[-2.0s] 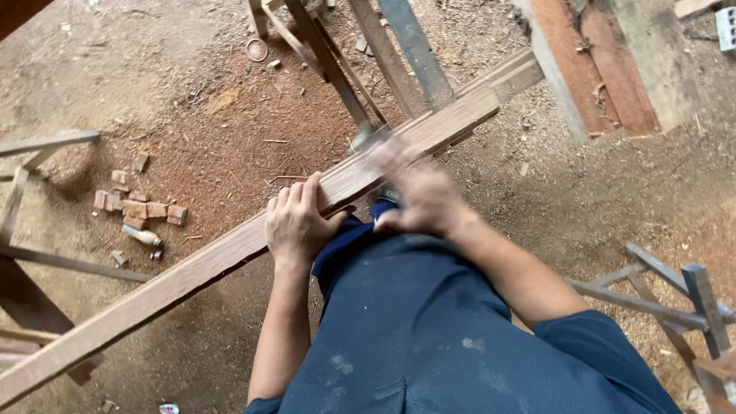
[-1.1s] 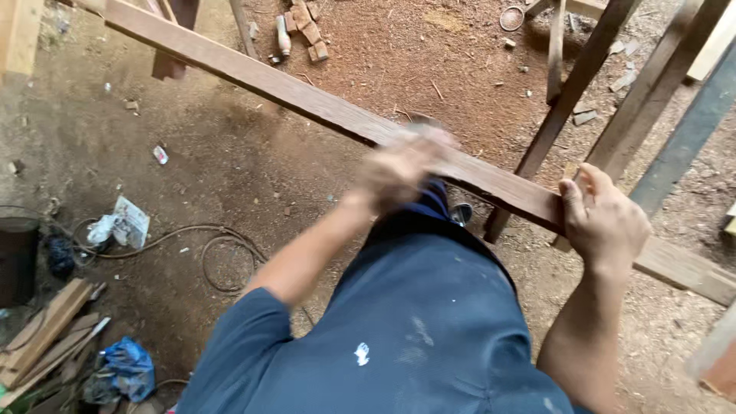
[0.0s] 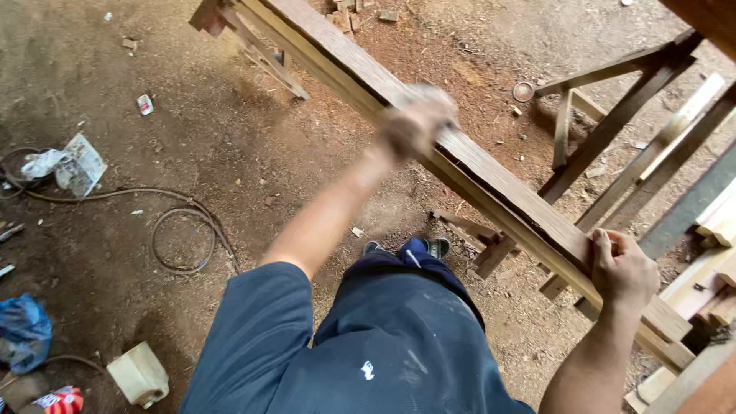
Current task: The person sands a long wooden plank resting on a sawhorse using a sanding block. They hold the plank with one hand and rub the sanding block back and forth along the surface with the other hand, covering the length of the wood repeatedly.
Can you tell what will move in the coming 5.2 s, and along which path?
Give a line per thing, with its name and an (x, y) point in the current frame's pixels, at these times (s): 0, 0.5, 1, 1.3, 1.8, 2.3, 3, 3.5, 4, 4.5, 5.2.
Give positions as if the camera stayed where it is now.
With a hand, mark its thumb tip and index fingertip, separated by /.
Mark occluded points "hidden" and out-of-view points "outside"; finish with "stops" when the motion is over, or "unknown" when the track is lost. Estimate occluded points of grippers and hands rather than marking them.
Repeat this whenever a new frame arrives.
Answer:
sandpaper sanding block: (430, 101) (382, 76) (372, 117) (271, 41) (270, 37) (243, 15) (262, 41) (215, 21) (250, 6) (264, 7) (254, 12)
long reddish-brown wooden plank: (462, 153) (460, 155) (445, 181) (434, 175) (437, 180) (448, 189) (419, 161) (403, 131) (406, 134) (418, 135) (419, 132)
left hand: (443, 104)/(449, 119) (385, 86)/(397, 102) (368, 127)/(380, 126) (261, 32)/(284, 43) (288, 35)/(306, 53) (273, 27)/(270, 18) (273, 50)/(271, 37) (219, 29)/(215, 13) (256, 30)/(260, 22) (269, 20)/(275, 10) (256, 30)/(257, 17)
right hand: (602, 231)/(603, 236) (607, 235)/(607, 238) (430, 193)/(447, 146) (410, 194)/(432, 138) (416, 197)/(434, 144) (397, 200)/(413, 129) (305, 123)/(302, 54) (296, 91)/(282, 45) (301, 89)/(288, 40) (311, 90)/(299, 44) (307, 95)/(291, 40)

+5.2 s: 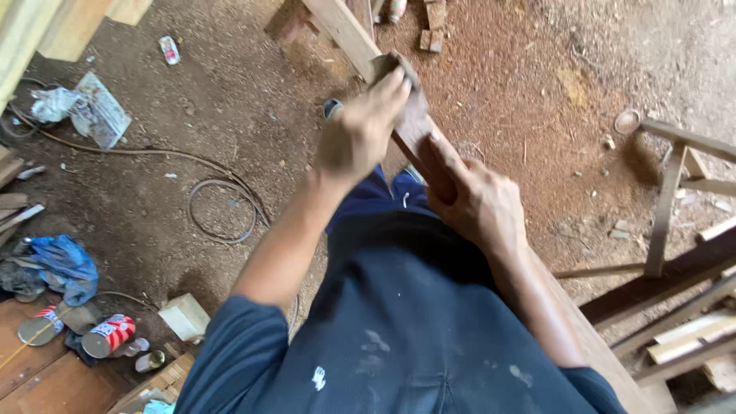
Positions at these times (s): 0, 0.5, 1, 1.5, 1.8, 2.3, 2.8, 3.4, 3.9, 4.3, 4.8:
sandpaper sanding block: (399, 80) (405, 83) (380, 102) (386, 98) (314, 150) (363, 80) (391, 138) (530, 172) (493, 203) (542, 259) (537, 239)
long reddish-brown wooden plank: (558, 305) (557, 314) (553, 312) (561, 314) (557, 315) (557, 310) (566, 322) (572, 354) (606, 369) (603, 353) (600, 349)
left hand: (394, 103)/(401, 88) (408, 93)/(414, 85) (378, 113)/(391, 101) (370, 110)/(387, 100) (322, 151)/(331, 154) (375, 114)/(374, 111) (406, 172)/(412, 169) (517, 172)/(522, 155) (490, 167)/(496, 157) (492, 191)/(508, 148) (508, 199)/(519, 170)
right hand: (430, 194)/(436, 134) (429, 191)/(435, 135) (428, 193)/(431, 133) (428, 197)/(433, 133) (428, 195)/(434, 133) (428, 195)/(435, 131) (431, 196)/(443, 128) (506, 186)/(519, 139) (501, 209)/(519, 195) (545, 254)/(548, 249) (511, 240)/(541, 235)

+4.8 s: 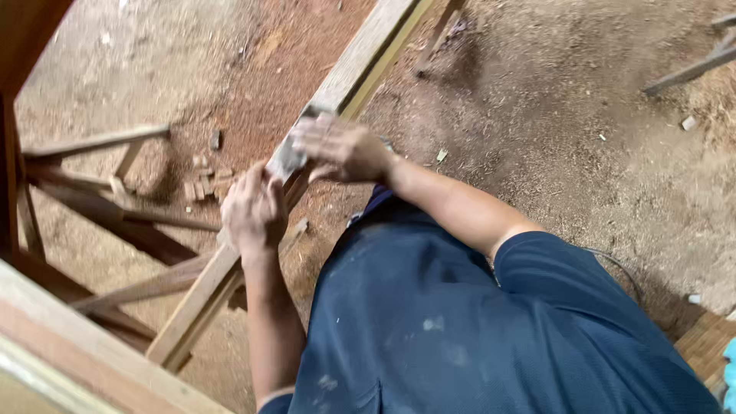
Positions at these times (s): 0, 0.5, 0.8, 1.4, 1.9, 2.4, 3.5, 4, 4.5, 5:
sandpaper sanding block: (299, 140) (317, 133) (376, 73) (427, 41) outside outside outside outside outside outside
long reddish-brown wooden plank: (374, 40) (392, 30) (396, 35) (367, 72) (359, 84) (353, 95) (346, 97) (329, 128) (339, 116) (366, 88)
left hand: (277, 176)/(263, 164) (301, 203)/(258, 167) (357, 134)/(316, 97) (330, 150)/(298, 133) (314, 144)/(289, 144) (308, 148)/(281, 145) (310, 150)/(286, 165) (325, 169)/(298, 184) (363, 145)/(334, 113) (436, 68)/(406, 17)
right hand: (307, 163)/(295, 138) (328, 140)/(311, 143) (384, 74)/(377, 76) (441, 49)/(425, 44) outside outside outside outside outside outside

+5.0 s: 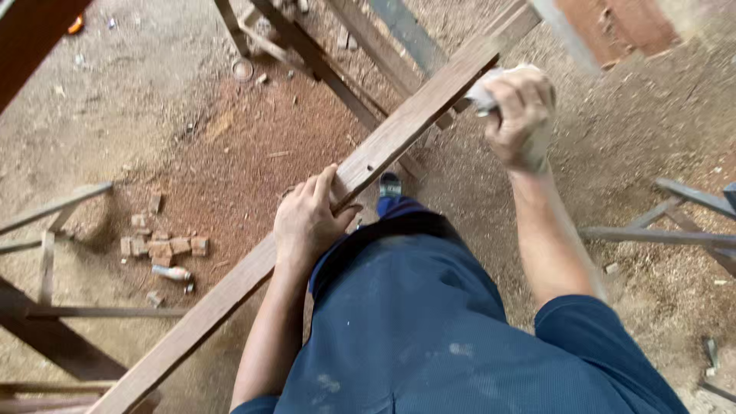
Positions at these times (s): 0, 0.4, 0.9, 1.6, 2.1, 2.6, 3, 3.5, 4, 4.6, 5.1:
sandpaper sanding block: (489, 92) (442, 110) (492, 67) (492, 61) (454, 110) (455, 110) (428, 126) (393, 154) (332, 188) (281, 232) (288, 216)
long reddish-brown wooden plank: (282, 244) (298, 226) (299, 233) (297, 230) (295, 229) (295, 229) (288, 236) (282, 229) (248, 239) (228, 243) (223, 239)
left hand: (360, 211)/(330, 165) (360, 205)/(329, 166) (361, 208)/(330, 167) (354, 207)/(326, 168) (357, 207)/(325, 169) (354, 205)/(326, 165) (354, 198)/(326, 163) (242, 237)/(243, 240) (242, 232)/(239, 238) (225, 225)/(233, 230) (230, 227)/(228, 234)
right hand: (480, 91)/(477, 89) (422, 131)/(431, 122) (465, 80)/(482, 69) (471, 71)/(479, 60) (441, 99)/(460, 80) (431, 112)/(439, 98) (419, 121)/(406, 126) (371, 157)/(389, 148) (309, 187)/(323, 182) (267, 237)/(278, 235) (279, 220)/(285, 214)

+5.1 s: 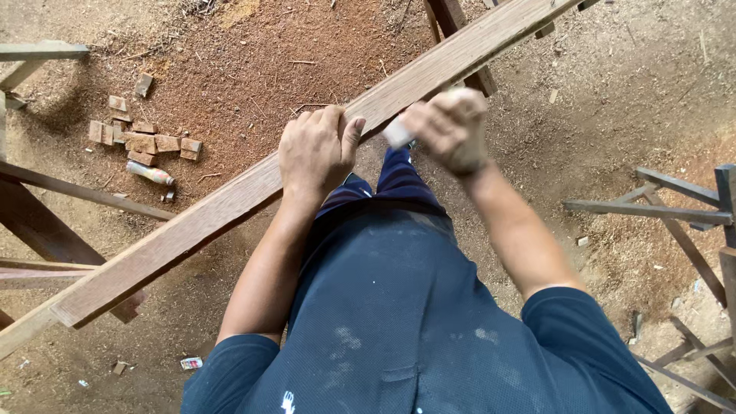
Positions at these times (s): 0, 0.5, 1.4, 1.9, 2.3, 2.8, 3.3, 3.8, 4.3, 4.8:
sandpaper sanding block: (412, 123) (427, 112) (436, 113) (469, 104) (483, 114) (477, 118) (438, 147) (460, 125) (413, 134) (402, 143)
long reddish-brown wooden plank: (339, 129) (338, 129) (357, 125) (400, 121) (417, 116) (416, 126) (417, 137) (416, 120) (386, 129) (379, 131)
left hand: (360, 116)/(339, 125) (363, 118)/(340, 121) (370, 123)/(348, 114) (376, 141)/(349, 125) (375, 140)/(343, 129) (372, 145)/(343, 147) (356, 125)/(357, 115) (248, 193)/(235, 221) (255, 198)/(245, 226) (248, 202)/(240, 216)
right hand: (405, 125)/(403, 120) (410, 108)/(424, 102) (435, 108)/(432, 105) (484, 90)/(473, 83) (480, 128)/(472, 116) (494, 115)/(472, 107) (460, 136)/(453, 131) (455, 121)/(447, 121) (396, 140)/(397, 131) (376, 143)/(375, 133)

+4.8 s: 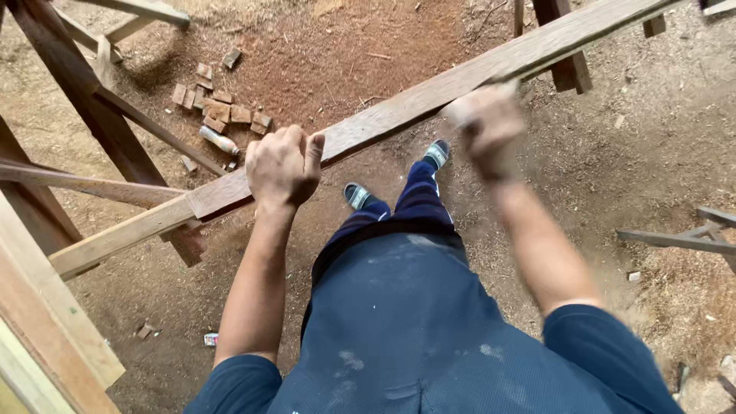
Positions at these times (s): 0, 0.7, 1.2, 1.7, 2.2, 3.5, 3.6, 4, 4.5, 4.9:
sandpaper sanding block: (474, 103) (381, 143) (381, 145) (480, 93) hidden (434, 107) (447, 122) (432, 147) (324, 194) (348, 178)
long reddish-brown wooden plank: (458, 83) (435, 81) (443, 84) (439, 84) (451, 79) (542, 113) (542, 113) (543, 88) (546, 45) (550, 56)
left hand: (319, 133)/(301, 154) (311, 127)/(290, 144) (304, 138)/(287, 150) (303, 136)/(289, 151) (299, 144)/(287, 151) (470, 163)/(419, 146) (474, 162)/(432, 148) (445, 154)/(430, 152) (319, 224)/(322, 186) (331, 180)/(337, 181)
right hand: (448, 100)/(448, 90) (372, 146)/(368, 137) (407, 117)/(406, 107) (429, 99)/(431, 86) unknown

